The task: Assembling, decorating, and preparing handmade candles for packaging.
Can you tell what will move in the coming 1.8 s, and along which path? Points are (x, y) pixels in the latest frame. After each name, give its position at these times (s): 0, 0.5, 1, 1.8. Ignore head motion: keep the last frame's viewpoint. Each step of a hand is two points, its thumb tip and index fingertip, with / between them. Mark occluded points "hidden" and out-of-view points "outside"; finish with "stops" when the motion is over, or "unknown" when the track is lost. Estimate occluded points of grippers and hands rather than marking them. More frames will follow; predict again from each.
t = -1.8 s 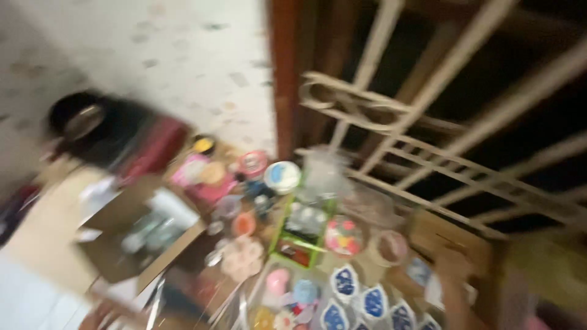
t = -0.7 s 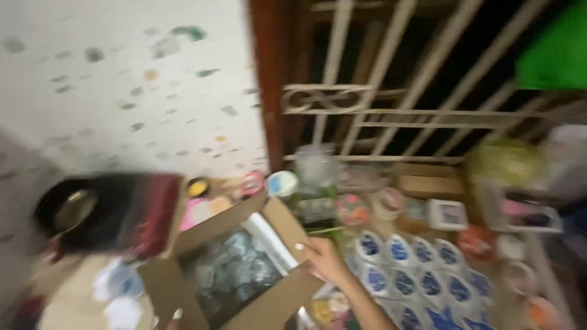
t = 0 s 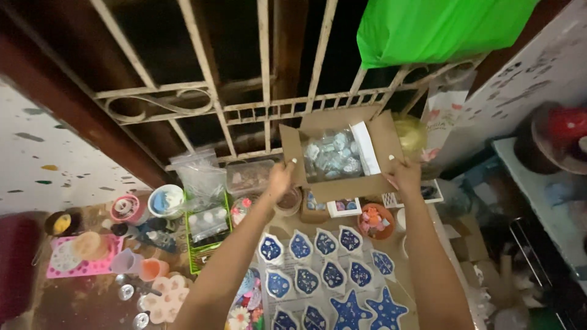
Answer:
left hand: (293, 162)/(293, 169) (288, 159)/(285, 166) (258, 197)/(258, 188) outside
right hand: (391, 160)/(390, 159) (382, 150)/(382, 146) (449, 215)/(461, 204) (415, 305)/(414, 304)

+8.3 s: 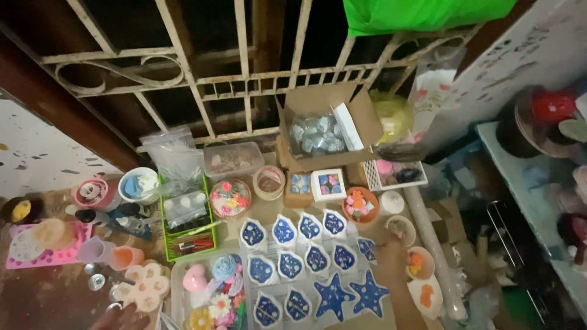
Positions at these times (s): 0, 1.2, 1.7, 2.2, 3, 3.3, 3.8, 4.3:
small clear cup of labels: hidden hidden (323, 136) (289, 190) outside outside outside outside
right hand: (378, 244)/(385, 236) (335, 140)/(334, 132) (332, 145)/(333, 144) (314, 202)/(313, 196) outside outside outside outside

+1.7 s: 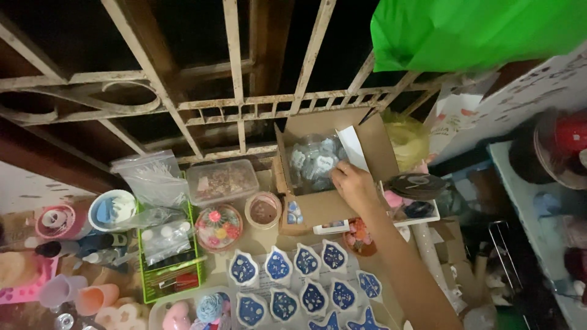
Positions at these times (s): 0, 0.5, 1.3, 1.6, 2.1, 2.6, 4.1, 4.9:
small clear cup of labels: (325, 166) (284, 246) outside outside outside outside hidden hidden
small white label sticker: hidden hidden hidden hidden hidden outside (466, 300) outside
right hand: (335, 177)/(336, 176) (314, 263)/(313, 255) outside outside outside outside (471, 311)/(468, 296) outside

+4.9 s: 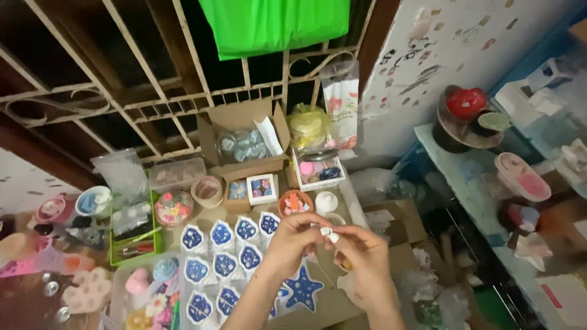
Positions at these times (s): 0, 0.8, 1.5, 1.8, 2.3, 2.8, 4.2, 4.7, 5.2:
small white label sticker: (327, 233) (360, 267) (386, 291) (388, 292) (388, 291) (388, 292) (410, 315) (408, 278) (401, 291)
left hand: (323, 233)/(327, 226) (357, 271)/(363, 263) (382, 296)/(385, 289) (385, 297)/(387, 292) (383, 296)/(386, 291) (382, 296)/(385, 292) (411, 318)/(427, 313) (393, 278)/(401, 272) (393, 290)/(391, 283)
right hand: (335, 238)/(332, 231) (373, 270)/(364, 269) (399, 291)/(390, 290) (399, 293)/(392, 293) (399, 291)/(391, 290) (393, 292)/(387, 288) (411, 298)/(400, 299) (481, 302)/(495, 307) (408, 290)/(405, 282)

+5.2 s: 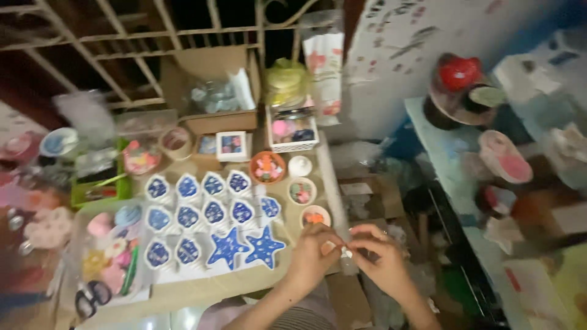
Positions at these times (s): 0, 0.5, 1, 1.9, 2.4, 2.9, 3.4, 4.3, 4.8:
small white label sticker: (346, 252) (322, 260) (339, 282) hidden hidden hidden hidden hidden hidden
blue and white shell candle: (270, 207) (270, 207) (272, 212) (299, 207) (268, 212) (262, 206) (250, 193) (270, 207) (266, 209)
left hand: (337, 250)/(336, 243) (307, 247)/(306, 236) (275, 209)/(281, 204) (273, 198)/(302, 186) (251, 200)/(270, 187) (245, 193)/(264, 172) (228, 187)/(251, 164) (265, 216)/(273, 204) (269, 209)/(278, 199)
right hand: (354, 252)/(351, 244) (332, 260)/(332, 255) (349, 283)/(351, 277) (338, 197)/(326, 196) (293, 213)/(282, 210) (272, 213)/(266, 189) (261, 182)/(255, 161) (337, 295)/(338, 288) (334, 291)/(335, 285)

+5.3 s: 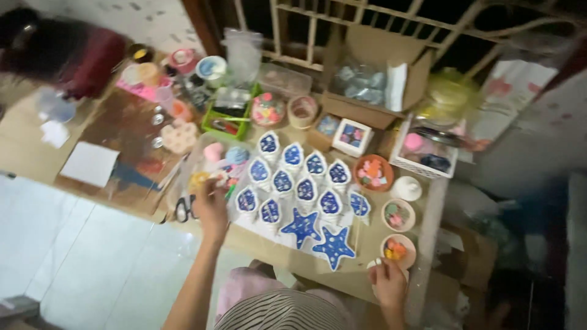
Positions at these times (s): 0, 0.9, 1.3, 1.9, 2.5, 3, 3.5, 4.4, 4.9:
thin wooden stick: hidden (273, 232) (300, 261) (262, 230) (300, 252) (147, 175) (152, 173) stops
thin wooden stick: (252, 227) (252, 227) (252, 227) (245, 213) (287, 248) (153, 177) (158, 171) stops
black-handled scissors: (185, 202) (185, 202) (185, 202) (185, 202) (185, 202) (188, 196) (188, 194) (251, 262) (248, 262)
left hand: (220, 188)/(220, 185) (269, 217)/(269, 215) (254, 198)/(260, 193) (243, 203)/(247, 202) (242, 204)/(248, 192) (158, 191)/(162, 192) (158, 187)/(152, 178) (241, 203)/(246, 200) (246, 203)/(246, 198)
right hand: (377, 267)/(376, 261) (286, 249)/(288, 247) (295, 270)/(300, 267) (259, 233)/(263, 230) (281, 263)/(285, 261) (192, 214)/(196, 205) (186, 210)/(199, 204) (247, 270)/(241, 279) (248, 267)/(241, 277)

